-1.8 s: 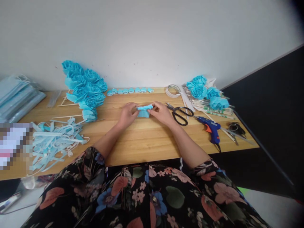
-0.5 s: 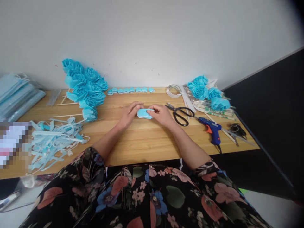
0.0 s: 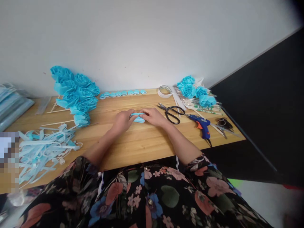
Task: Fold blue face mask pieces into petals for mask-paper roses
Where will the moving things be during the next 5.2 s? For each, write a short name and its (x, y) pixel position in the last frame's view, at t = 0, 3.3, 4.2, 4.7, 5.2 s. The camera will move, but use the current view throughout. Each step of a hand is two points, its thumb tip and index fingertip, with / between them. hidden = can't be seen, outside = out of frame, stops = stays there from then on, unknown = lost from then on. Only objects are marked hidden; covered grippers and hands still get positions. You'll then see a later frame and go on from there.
stack of blue face mask squares: (138, 117) (139, 110) (137, 115) (139, 114) (138, 111)
left hand: (137, 114)/(136, 115) (103, 183)/(108, 177) (137, 114)/(135, 115) (132, 109)/(135, 110) (134, 113)/(137, 108)
right hand: (139, 115)/(140, 118) (142, 108)/(140, 105) (139, 115)/(138, 114) (140, 111)/(140, 111) (147, 102)/(142, 113)

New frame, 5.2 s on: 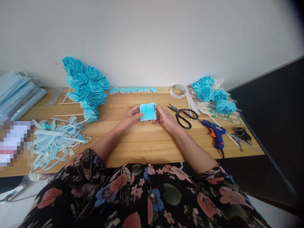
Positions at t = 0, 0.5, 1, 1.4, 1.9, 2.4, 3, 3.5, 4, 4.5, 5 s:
left hand: (144, 114)/(147, 108) (147, 116)/(145, 108) (145, 113)/(143, 104) (147, 115)/(144, 104) (138, 108)/(139, 99) (140, 109)/(140, 99) (148, 118)/(142, 99) (145, 113)/(139, 111) (145, 118)/(144, 103) stops
right hand: (159, 103)/(152, 114) (148, 117)/(146, 114) (149, 112)/(147, 110) (146, 116)/(150, 101) (156, 109)/(155, 109) (152, 114)/(152, 111) (151, 116)/(149, 110) (147, 118)/(147, 108) (148, 118)/(147, 111) (149, 119)/(150, 113) (149, 118)/(150, 113)

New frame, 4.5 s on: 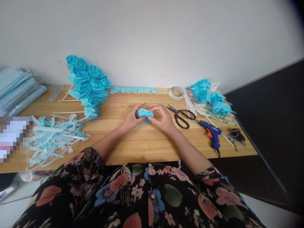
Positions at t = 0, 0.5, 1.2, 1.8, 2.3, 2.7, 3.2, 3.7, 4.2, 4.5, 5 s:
left hand: (146, 117)/(145, 104) (145, 118)/(145, 104) (142, 108)/(147, 111) (140, 106)/(146, 111) (148, 117)/(144, 111) (145, 114)/(141, 110) (146, 116)/(145, 108) (146, 115)/(145, 109) (144, 114)/(143, 112) (145, 115)/(143, 113) (146, 111)/(141, 113)
right hand: (149, 117)/(150, 112) (149, 117)/(150, 112) (148, 117)/(148, 115) (150, 115)/(150, 114) (150, 115)/(150, 114) (148, 118)/(148, 106) (149, 115)/(150, 111) (150, 114)/(152, 114) (147, 117)/(151, 104) (147, 115)/(147, 113) (150, 112)/(149, 112)

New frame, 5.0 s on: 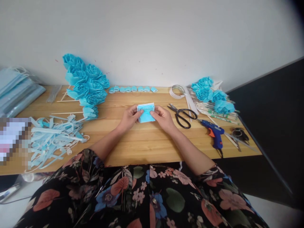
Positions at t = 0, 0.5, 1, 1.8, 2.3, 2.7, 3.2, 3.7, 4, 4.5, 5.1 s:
left hand: (146, 110)/(141, 113) (143, 112)/(142, 113) (143, 109)/(145, 108) (148, 116)/(145, 117) (142, 109)/(145, 106) (145, 112)/(144, 111) (144, 108)/(142, 113) (149, 114)/(145, 109) (145, 110)/(144, 114) (148, 104)/(146, 105) (143, 105)/(143, 107)
right hand: (150, 112)/(149, 112) (153, 113)/(150, 112) (149, 115)/(149, 118) (148, 117)/(149, 119) (153, 110)/(151, 111) (152, 108)/(151, 113) (149, 114)/(151, 115) (147, 114)/(150, 116) (147, 114)/(150, 117) (144, 107)/(151, 109) (144, 107)/(151, 111)

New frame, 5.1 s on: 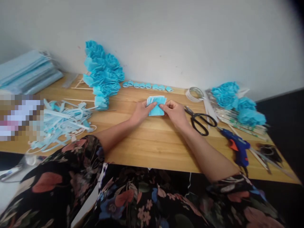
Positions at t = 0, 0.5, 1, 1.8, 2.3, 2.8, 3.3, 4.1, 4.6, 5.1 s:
stack of blue face mask squares: (156, 106) (149, 100) (141, 93) (160, 118) (155, 109) (148, 96) (152, 101) (144, 95) (148, 97) (153, 101)
single blue-and-white mask square: hidden (167, 102) (170, 100) (166, 112) (164, 118) (161, 116) stops
single blue-and-white mask square: hidden hidden hidden hidden hidden hidden hidden (164, 105) (161, 111) (164, 114)
left hand: (158, 103)/(156, 105) (148, 93)/(149, 98) (139, 86)/(140, 91) (165, 114)/(159, 119) (157, 103)/(151, 109) (147, 88)/(146, 96) (154, 93)/(150, 102) (143, 87)/(142, 95) (148, 89)/(148, 93) (154, 93)/(155, 98)
right hand: (159, 104)/(165, 110) (167, 103)/(168, 108) (172, 101)/(171, 102) (167, 113)/(162, 113) (167, 115)/(163, 113) (164, 100)/(162, 101) (157, 99)/(162, 105) (163, 106)/(163, 104) (164, 113)/(159, 110) (169, 114)/(160, 111)

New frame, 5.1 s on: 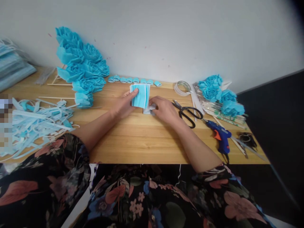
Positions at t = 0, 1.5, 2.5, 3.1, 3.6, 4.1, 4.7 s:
stack of blue face mask squares: (140, 96) (145, 101) (134, 93) (134, 93) (134, 92) (138, 97) (143, 103)
single blue-and-white mask square: hidden hidden (152, 100) (150, 99) (149, 104) (148, 105) (150, 107)
left hand: (140, 87)/(142, 92) (146, 96)/(144, 102) (134, 85)/(133, 92) (134, 86)/(133, 92) (135, 86)/(136, 90) (139, 89)/(139, 94) (147, 98)/(140, 104)
right hand: (157, 108)/(149, 106) (150, 99)/(156, 106) (151, 101)/(153, 102) (151, 101)/(153, 102) (150, 106)/(150, 106) (150, 106)/(148, 106) (159, 105)/(150, 106)

